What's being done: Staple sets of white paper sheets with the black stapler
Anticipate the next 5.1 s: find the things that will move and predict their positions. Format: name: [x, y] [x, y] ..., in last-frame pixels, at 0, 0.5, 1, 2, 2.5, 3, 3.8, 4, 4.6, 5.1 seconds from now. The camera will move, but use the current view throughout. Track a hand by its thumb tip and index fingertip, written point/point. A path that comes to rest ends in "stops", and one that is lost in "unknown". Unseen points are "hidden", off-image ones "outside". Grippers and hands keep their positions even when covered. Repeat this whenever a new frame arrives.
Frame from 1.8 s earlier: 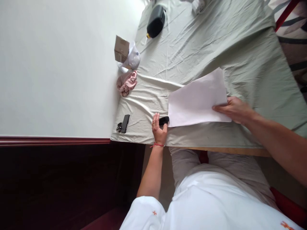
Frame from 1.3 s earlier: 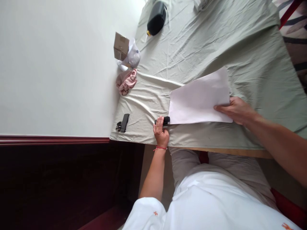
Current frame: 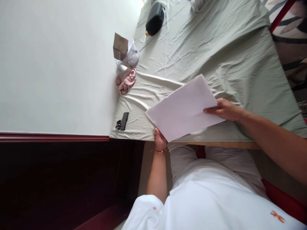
stack of white paper sheets: [185, 109] [187, 103] [192, 99] [192, 99] [193, 98] [193, 97] [195, 99] [194, 100] [186, 94] [184, 94]
left hand: [156, 128]/[163, 122] [165, 125]/[166, 126] [166, 126]/[167, 127] [167, 125]/[167, 126] [165, 125]/[166, 128] [165, 125]/[167, 129] [165, 125]/[166, 131] [166, 125]/[167, 129] [164, 129]/[161, 123] [164, 129]/[158, 123]
right hand: [203, 112]/[206, 114] [207, 101]/[206, 100] [209, 98]/[208, 97] [209, 97]/[208, 97] [209, 97]/[208, 98] [213, 90]/[214, 100] [214, 90]/[221, 102] [209, 94]/[214, 101] [209, 103]/[209, 99] [211, 105]/[212, 103]

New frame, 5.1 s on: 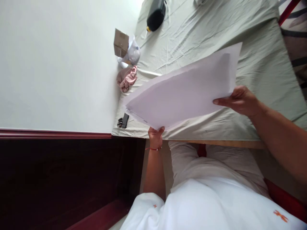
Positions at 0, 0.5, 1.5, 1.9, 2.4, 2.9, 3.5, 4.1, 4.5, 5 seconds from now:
stack of white paper sheets: [185, 91] [188, 102] [189, 100] [191, 101] [196, 98] [202, 93] [199, 93] stops
left hand: [165, 127]/[159, 121] [168, 129]/[162, 120] [172, 122]/[168, 116] [173, 122]/[171, 117] [172, 125]/[169, 123] [169, 122]/[166, 121] [163, 121]/[163, 114] [166, 121]/[167, 112] [167, 123]/[169, 113] [166, 124]/[170, 113]
right hand: [213, 103]/[214, 101] [211, 110]/[214, 107] [207, 110]/[208, 108] [209, 107]/[211, 106] unknown

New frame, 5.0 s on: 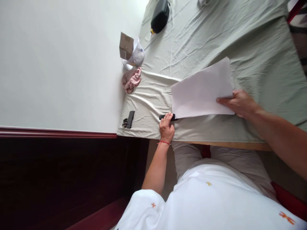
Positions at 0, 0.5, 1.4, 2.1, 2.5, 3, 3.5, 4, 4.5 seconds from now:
stack of white paper sheets: [203, 91] [206, 82] [195, 105] [199, 99] stops
left hand: [170, 125]/[173, 114] [168, 124]/[164, 116] [169, 123]/[170, 129] [174, 126]/[173, 127] [173, 125]/[173, 128] [174, 126]/[174, 126] [172, 125]/[173, 128] [170, 124]/[170, 132] [166, 124]/[169, 128]
right hand: [216, 100]/[218, 102] [218, 94]/[221, 93] [212, 103]/[211, 101] [217, 97]/[216, 96] stops

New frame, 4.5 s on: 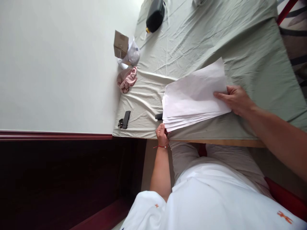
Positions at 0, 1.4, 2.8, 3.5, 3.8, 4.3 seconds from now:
stack of white paper sheets: [196, 96] [185, 103] [197, 98] [201, 96] [201, 95] [200, 91]
left hand: [163, 123]/[167, 127] [173, 127]/[167, 120] [177, 125]/[173, 123] [176, 123]/[171, 122] [173, 122]/[168, 122] [162, 122]/[160, 120]
right hand: [213, 93]/[212, 93] [209, 112]/[211, 109] unknown

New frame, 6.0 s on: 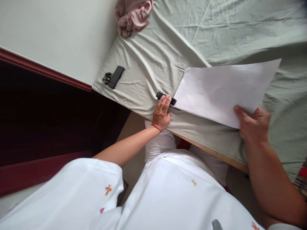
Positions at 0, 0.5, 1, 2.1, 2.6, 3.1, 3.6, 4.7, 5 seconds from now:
stack of white paper sheets: [223, 93] [223, 93] [222, 92] hidden [216, 100] [219, 112] [215, 109] [214, 105] [214, 106]
left hand: [167, 112]/[171, 98] [167, 112]/[171, 99] [167, 112]/[170, 98] [164, 110]/[160, 97] [167, 109]/[164, 97] [167, 111]/[171, 111] [179, 111]/[174, 119] [179, 112]/[174, 119] [175, 105]/[173, 117]

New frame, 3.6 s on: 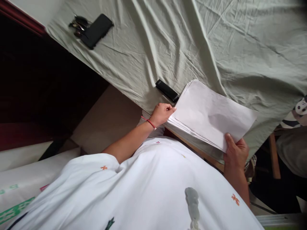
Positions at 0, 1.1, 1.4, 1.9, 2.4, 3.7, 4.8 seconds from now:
stack of white paper sheets: [211, 116] [211, 112] [210, 113] [210, 113] [211, 113] [220, 120] [237, 126]
left hand: [179, 109]/[171, 115] [179, 111]/[171, 115] [177, 103]/[170, 113] [175, 109]/[174, 108] [176, 108]/[172, 111] [182, 119]/[184, 114] [187, 116]/[180, 115]
right hand: [226, 133]/[230, 131] [229, 130]/[231, 129] [228, 131]/[231, 129] [230, 131]/[233, 132] [234, 130]/[231, 135] [227, 146]/[234, 142] [225, 136]/[234, 131]

